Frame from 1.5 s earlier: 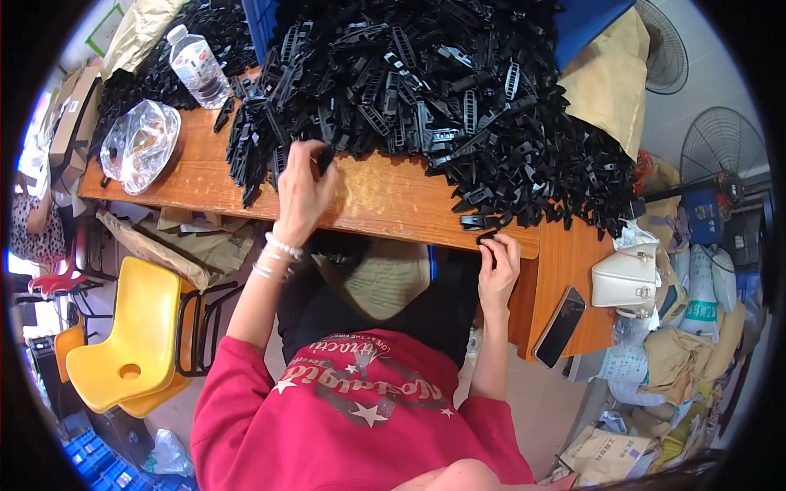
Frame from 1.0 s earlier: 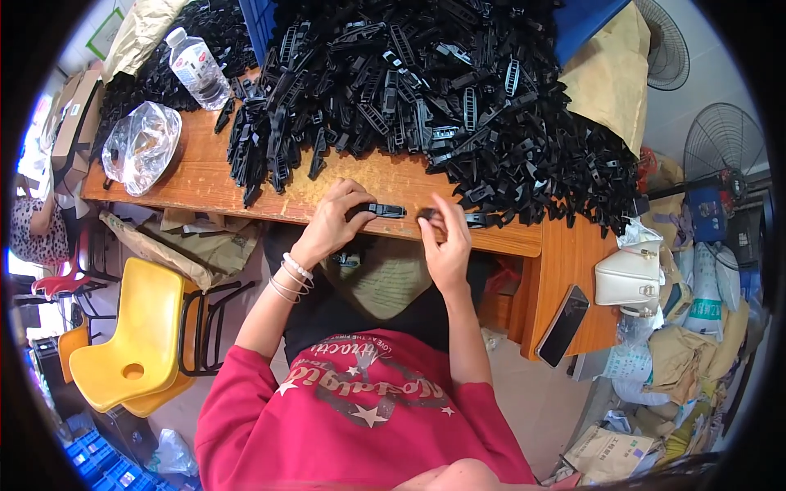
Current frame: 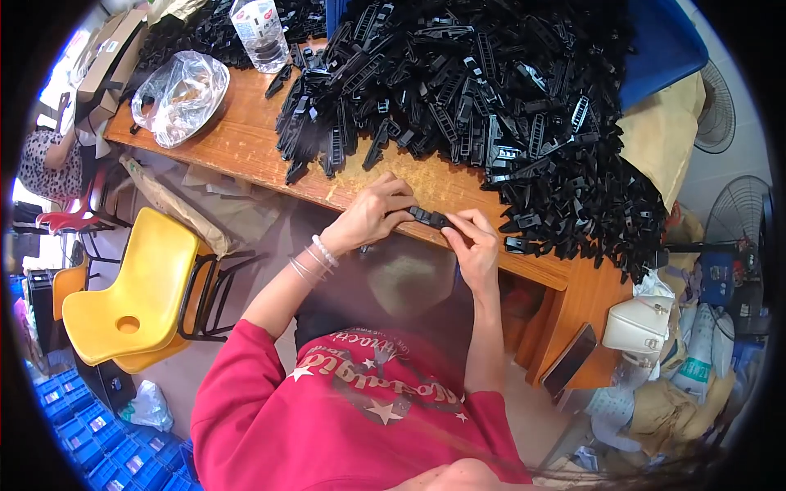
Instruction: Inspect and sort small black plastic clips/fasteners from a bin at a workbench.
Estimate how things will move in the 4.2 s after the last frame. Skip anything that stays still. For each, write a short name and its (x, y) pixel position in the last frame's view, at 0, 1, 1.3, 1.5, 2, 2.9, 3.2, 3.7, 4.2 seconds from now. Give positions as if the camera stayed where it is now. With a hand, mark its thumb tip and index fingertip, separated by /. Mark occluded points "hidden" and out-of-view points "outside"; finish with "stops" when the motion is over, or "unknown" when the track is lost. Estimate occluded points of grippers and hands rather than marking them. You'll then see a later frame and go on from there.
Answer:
long black plastic clip: hidden (311, 280) (311, 280) (311, 280) (309, 272) (301, 227) (418, 209) (441, 231) (449, 234)
left hand: (409, 218)/(413, 208) (348, 318)/(342, 302) (302, 290)/(306, 290) (329, 291)/(326, 285) (340, 286)/(341, 288) (331, 234)/(325, 233) (420, 205)/(416, 195) (421, 228)/(426, 212) (428, 234)/(431, 220)
right hand: (444, 230)/(448, 215) (466, 217)/(464, 215) (437, 207)/(436, 193) (428, 202)/(427, 183) (421, 194)/(429, 173) (417, 254)/(418, 235) (490, 262)/(495, 250) (493, 246)/(507, 232) (497, 242)/(512, 233)

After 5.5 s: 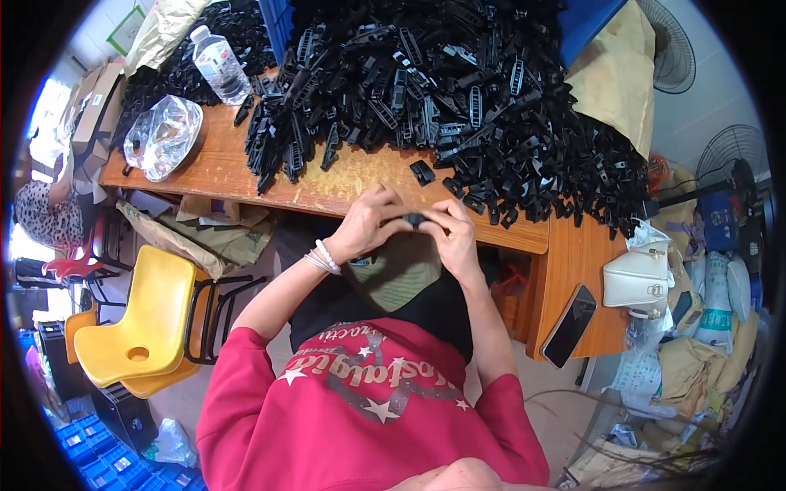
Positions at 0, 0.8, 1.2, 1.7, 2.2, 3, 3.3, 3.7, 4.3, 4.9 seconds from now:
long black plastic clip: hidden (363, 191) (377, 203) (375, 220) hidden hidden hidden hidden hidden hidden
small black plastic cap: (422, 172) (400, 184) (396, 203) (387, 223) hidden hidden hidden hidden hidden hidden
heap of black plastic clips: (375, 92) (375, 92) (375, 92) (375, 92) (381, 93) (383, 77) (392, 74) (404, 73) (396, 78) (388, 74)
left hand: (401, 227)/(405, 211) (368, 208)/(368, 198) (362, 208)/(363, 193) (359, 220)/(355, 195) (271, 130)/(256, 106) (297, 96)/(287, 76) (311, 94)/(295, 68) (335, 99)/(315, 69) (263, 88)/(273, 79) (245, 95)/(266, 92)
right hand: (423, 228)/(422, 216) (411, 189)/(406, 173) (400, 214)/(403, 198) (402, 222)/(400, 208) (401, 198)/(403, 182) (269, 214)/(260, 204) (288, 210)/(277, 199) (320, 215)/(308, 201) (330, 210)/(317, 194) (326, 212)/(316, 198)

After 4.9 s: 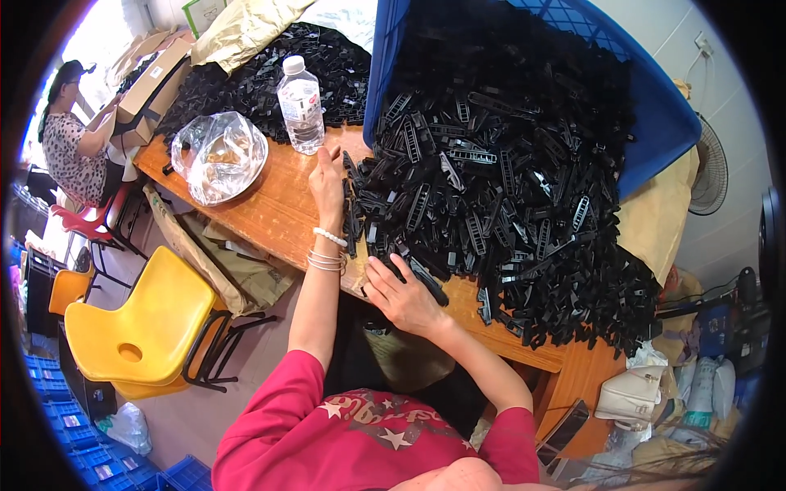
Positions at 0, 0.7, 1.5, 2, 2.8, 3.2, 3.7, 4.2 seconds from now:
heap of black plastic clips: (473, 184) (483, 224) stops
small black plastic cap: hidden hidden (498, 319) (462, 326) hidden hidden hidden hidden
long black plastic clip: hidden hidden (486, 303) (486, 303) (486, 303) (482, 317) (462, 320) (461, 328)
small black plastic cap: hidden hidden hidden hidden (498, 313) (495, 313) (498, 332) (474, 332)
left hand: (320, 148)/(338, 148) (338, 244)/(333, 231) (438, 313)/(453, 301) (433, 321)/(441, 311) (462, 317)/(475, 299) (468, 340)/(479, 324) (447, 323)/(451, 310) (442, 327)/(452, 315)
right hand: (376, 299)/(370, 283) (418, 298)/(421, 283) (494, 327)/(506, 310) (462, 335)/(471, 321) (487, 334)/(492, 324) (495, 320)/(502, 310) (493, 338)/(503, 328) (478, 342)/(483, 330)

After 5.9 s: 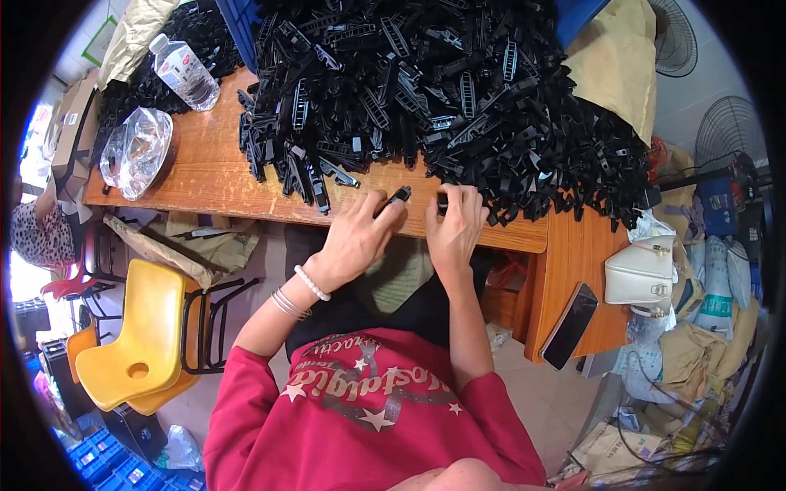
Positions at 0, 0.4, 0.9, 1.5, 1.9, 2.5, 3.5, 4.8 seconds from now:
long black plastic clip: (395, 201) (401, 214) (411, 222) (412, 221) (410, 220) (406, 224) hidden hidden
small black plastic cap: (442, 203) (453, 200) (442, 197) (449, 200) (432, 218) (419, 227) hidden hidden
long black plastic clip: (339, 174) (339, 174) (339, 174) (339, 174) (339, 174) (339, 174) (404, 217) hidden
long black plastic clip: hidden hidden hidden hidden hidden (345, 162) (345, 162) (388, 208)
left hand: (384, 227)/(398, 208) (385, 221)/(392, 203) (394, 226)/(399, 209) (394, 226)/(400, 208) (394, 226)/(399, 208) (397, 232)/(404, 217) (400, 229)/(408, 207) (379, 221)/(387, 201)
right hand: (433, 201)/(444, 188) (447, 211)/(458, 193) (442, 206)/(455, 195) (444, 209)/(459, 201) (436, 231)/(440, 213) (424, 236)/(425, 220) (447, 211)/(444, 194) (445, 206)/(447, 200)

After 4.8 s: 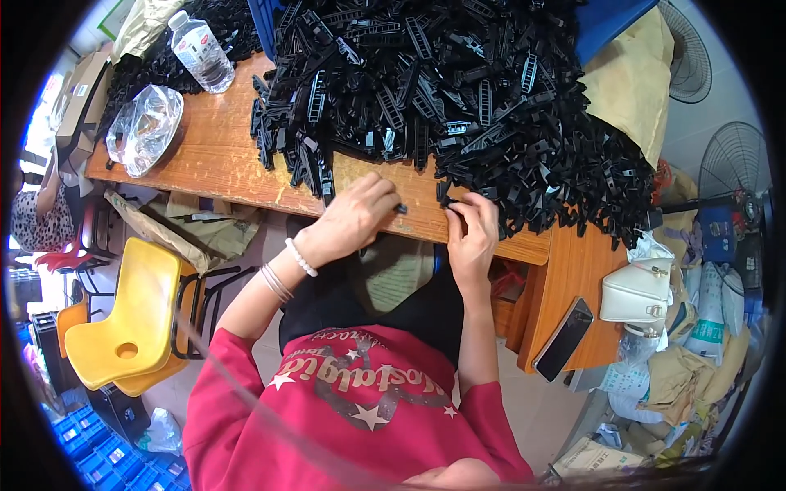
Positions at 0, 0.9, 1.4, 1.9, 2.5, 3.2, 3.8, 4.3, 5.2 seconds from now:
small black plastic cap: (447, 203) (421, 217) (412, 215) hidden hidden hidden hidden hidden hidden
long black plastic clip: hidden hidden hidden (350, 190) (386, 215) (374, 258) hidden hidden hidden
small black plastic cap: hidden (450, 189) (450, 189) (445, 187) (407, 214) (388, 266) hidden hidden hidden
long black plastic clip: hidden hidden hidden hidden hidden hidden (384, 181) (379, 192) (406, 223)
small black plastic cap: hidden hidden hidden hidden hidden hidden (457, 179) (434, 215) (422, 228)
left hand: (385, 220)/(395, 201) (389, 215)/(393, 199) (392, 222)/(400, 206) (363, 216)/(357, 207) (371, 222)/(373, 205) (369, 200)/(370, 174) (372, 195)/(373, 185) (364, 206)/(363, 189) (388, 226)/(395, 212)
right hand: (452, 211)/(454, 205) (421, 229)/(424, 202) (413, 224)/(415, 207) (443, 196)/(449, 189) (412, 226)/(411, 205) (429, 217)/(431, 209) (449, 188)/(456, 180) (435, 222)/(443, 209) (424, 239)/(430, 223)

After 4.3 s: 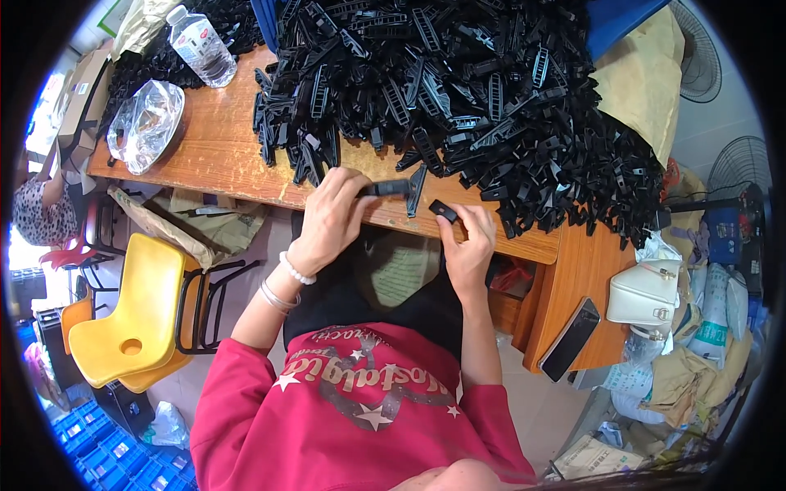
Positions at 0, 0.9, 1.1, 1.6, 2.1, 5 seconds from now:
long black plastic clip: (386, 188) (413, 219) (412, 219) hidden hidden hidden
small black plastic cap: (442, 211) (430, 224) (427, 224) hidden hidden hidden
long black plastic clip: (416, 190) (416, 190) (416, 190) (438, 196) (416, 204) hidden
small black plastic cap: hidden hidden hidden (471, 177) (446, 189) hidden
left hand: (370, 202)/(369, 184) (394, 222)/(402, 208) (396, 225)/(404, 211) (423, 208)/(437, 184) (400, 206)/(404, 186) unknown
right hand: (443, 219)/(451, 205) (431, 236)/(438, 220) (425, 234)/(430, 217) (472, 191)/(474, 173) (439, 188)/(453, 184) unknown

